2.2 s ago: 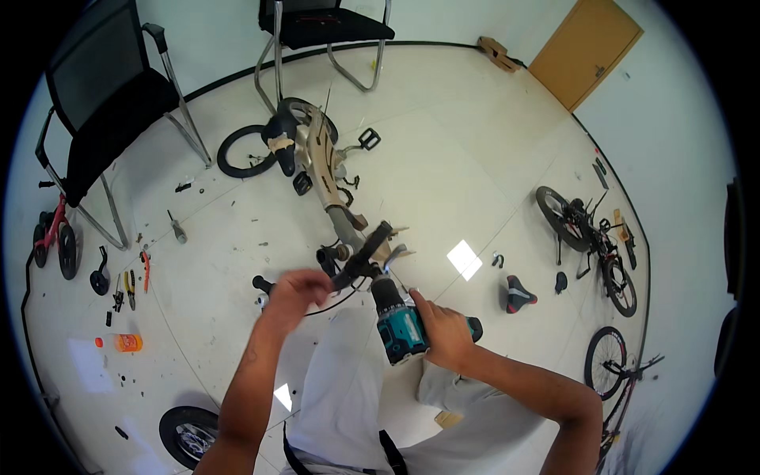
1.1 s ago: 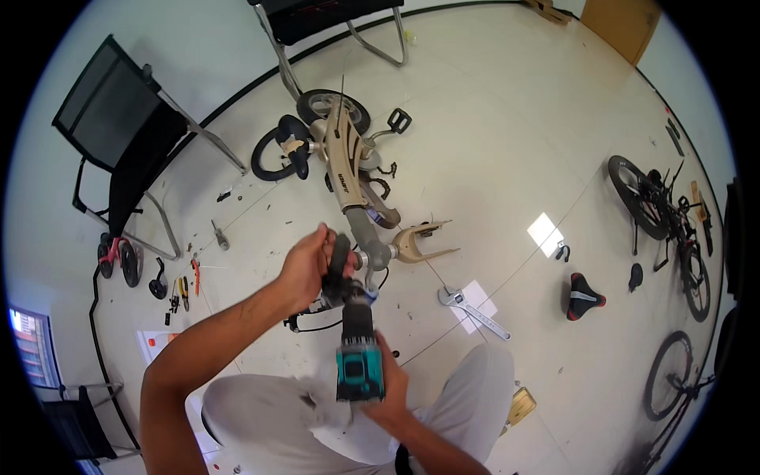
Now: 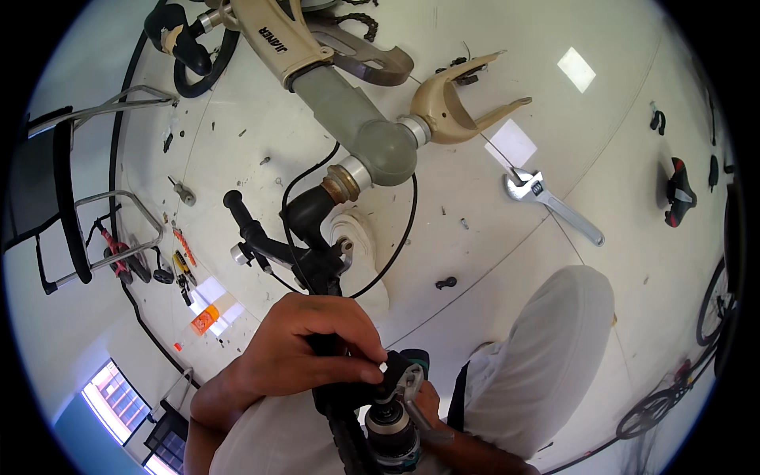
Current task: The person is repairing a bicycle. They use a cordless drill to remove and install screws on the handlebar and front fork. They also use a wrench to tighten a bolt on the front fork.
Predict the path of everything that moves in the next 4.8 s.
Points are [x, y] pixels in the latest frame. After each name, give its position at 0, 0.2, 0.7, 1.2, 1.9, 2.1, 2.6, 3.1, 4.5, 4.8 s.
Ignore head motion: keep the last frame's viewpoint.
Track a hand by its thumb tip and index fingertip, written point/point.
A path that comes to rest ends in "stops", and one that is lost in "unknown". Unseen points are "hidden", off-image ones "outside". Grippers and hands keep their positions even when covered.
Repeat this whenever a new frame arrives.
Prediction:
left hand: [373, 384]/[375, 359] [366, 392]/[365, 365] [362, 384]/[359, 364] [365, 376]/[358, 361] [369, 385]/[366, 366] [366, 382]/[361, 365] [361, 385]/[355, 367] [372, 392]/[369, 374] [362, 394]/[388, 387] [368, 395]/[395, 384]
right hand: [387, 404]/[388, 393] [378, 415]/[370, 407] [383, 406]/[373, 396] [386, 413]/[384, 398] [396, 394]/[383, 391] [383, 407]/[376, 400] [389, 410]/[391, 388] [395, 409]/[391, 396] [396, 427]/[397, 394] [393, 421]/[398, 394]

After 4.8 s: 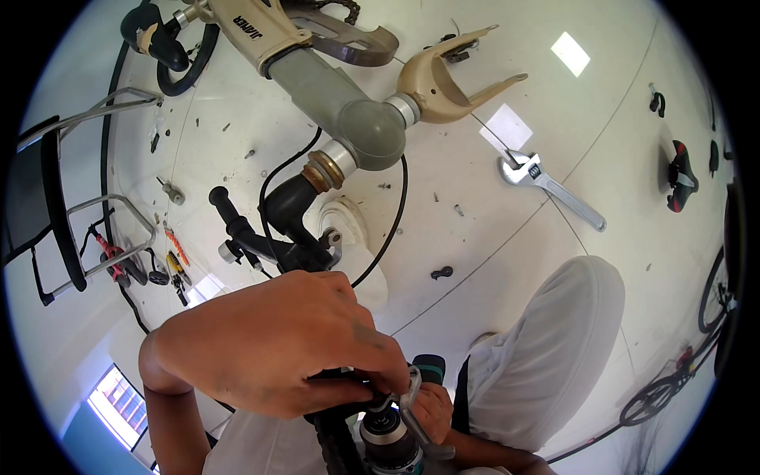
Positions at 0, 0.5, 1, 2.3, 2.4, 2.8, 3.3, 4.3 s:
left hand: [361, 404]/[391, 393] [361, 398]/[400, 397] [355, 396]/[400, 389] [359, 395]/[385, 394] [356, 397]/[379, 393] [352, 397]/[376, 392] [354, 396]/[386, 390] [348, 394]/[375, 386]

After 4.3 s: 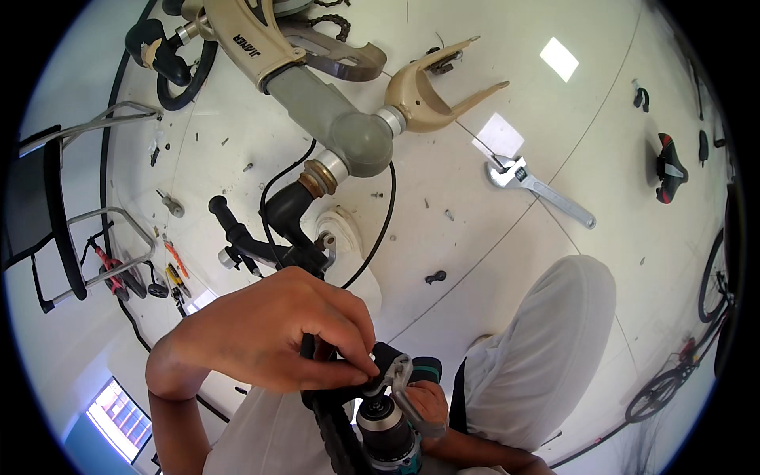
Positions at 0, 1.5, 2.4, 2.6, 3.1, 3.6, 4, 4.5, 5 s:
teal cordless drill: [388, 431] [381, 426] [381, 428] [379, 427] [369, 429] [379, 431] [383, 432] [386, 438] [390, 438]
gold children's bicycle with black handlebar: [330, 119] [315, 104] [330, 117] stops
left hand: [344, 384]/[370, 374] [344, 371]/[359, 360] [381, 290]/[368, 284] [434, 219]/[418, 219] [373, 167]/[372, 165] [416, 169]/[415, 172] [426, 180]/[426, 180] [344, 356]/[357, 338] [347, 379]/[377, 364]
right hand: [386, 406]/[404, 393] [388, 407]/[393, 387] [389, 407]/[391, 388] [389, 405]/[389, 383] [381, 407]/[382, 382] [389, 406]/[388, 381] [393, 407]/[390, 383] [394, 411]/[394, 388] [396, 409]/[402, 393]

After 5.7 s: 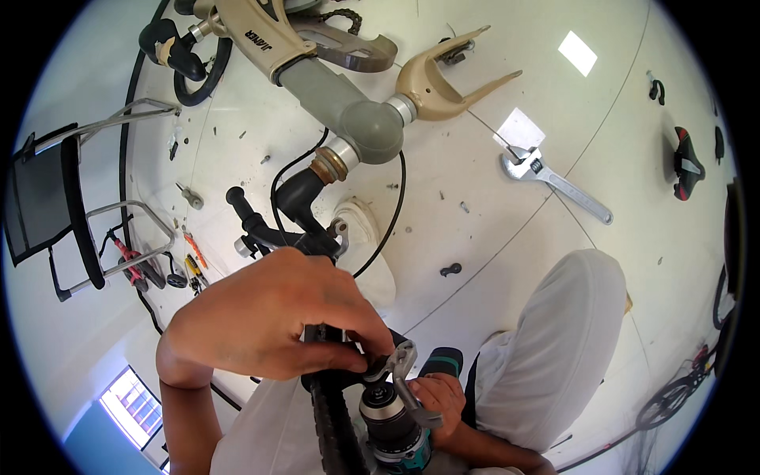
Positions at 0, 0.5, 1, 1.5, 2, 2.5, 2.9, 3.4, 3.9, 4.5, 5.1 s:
left hand: [356, 370]/[378, 354] [356, 369]/[386, 355] [349, 367]/[371, 361] [351, 367]/[374, 363] [350, 365]/[370, 358] [353, 365]/[367, 359] [357, 368]/[368, 360] [365, 367]/[380, 360] [339, 341]/[360, 327] [315, 361]/[360, 355] [312, 357]/[362, 332]

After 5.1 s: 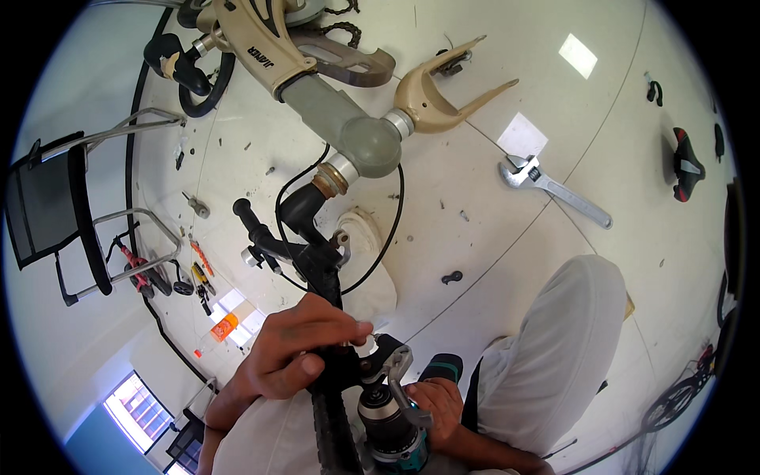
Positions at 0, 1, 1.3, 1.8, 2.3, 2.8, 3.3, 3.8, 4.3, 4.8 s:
teal cordless drill: [394, 432] [395, 432] [394, 432] [394, 433] [395, 433] [395, 433] [395, 434] [394, 433] [395, 433] [413, 416]
gold children's bicycle with black handlebar: [342, 123] [342, 123] [340, 122] [340, 123] [340, 123] [340, 122] [326, 113] [338, 122] [338, 123] [331, 123]
left hand: [315, 360]/[362, 337] [315, 360]/[364, 357] [313, 362]/[364, 359] [320, 364]/[364, 357] [321, 362]/[364, 356] [323, 364]/[364, 356] [323, 362]/[364, 356] [323, 363]/[362, 353] [328, 359]/[368, 336] [277, 212]/[286, 210]
right hand: [404, 408]/[410, 388] [403, 411]/[409, 389] [403, 410]/[409, 388] [404, 408]/[409, 389] [405, 407]/[410, 388] [405, 409]/[409, 389] [402, 411]/[408, 390] [404, 411]/[410, 390] [402, 409]/[410, 393] [418, 388]/[421, 379]

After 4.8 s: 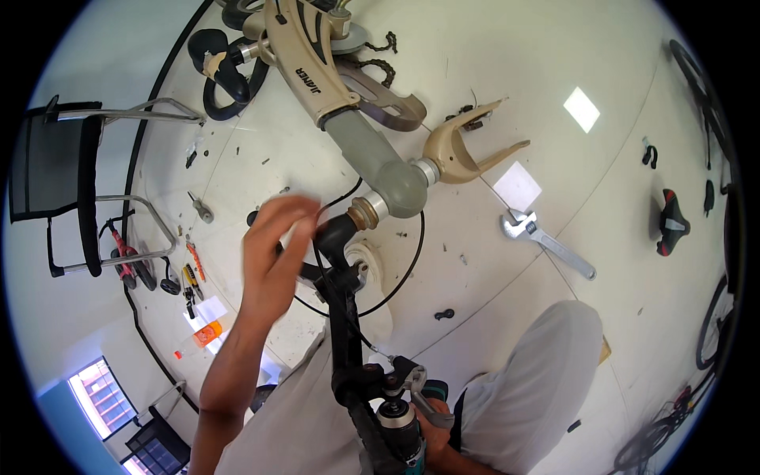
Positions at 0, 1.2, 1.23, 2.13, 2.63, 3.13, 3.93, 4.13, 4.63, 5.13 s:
teal cordless drill: [404, 436] [394, 443] [393, 443] [400, 441] [448, 316] [440, 291] [373, 291] stops
gold children's bicycle with black handlebar: [374, 163] [379, 162] [380, 162] [393, 161] [336, 168] [325, 197] [304, 202] [299, 206] [304, 207] [313, 207]
left hand: [313, 234]/[318, 233] [354, 236]/[361, 201] [355, 237]/[362, 201] [370, 411]/[343, 394] [368, 409]/[310, 392] [333, 417]/[293, 377] [321, 421]/[284, 371] [318, 419]/[282, 371] [317, 421]/[290, 375] [321, 421]/[296, 381]
right hand: [406, 411]/[410, 404] [404, 416]/[410, 404] [403, 417]/[410, 405] [408, 419]/[415, 400] [447, 335]/[472, 301] [445, 315]/[463, 284] [324, 390]/[311, 383] [319, 390]/[306, 383] [318, 398]/[320, 391] [320, 394]/[310, 359]

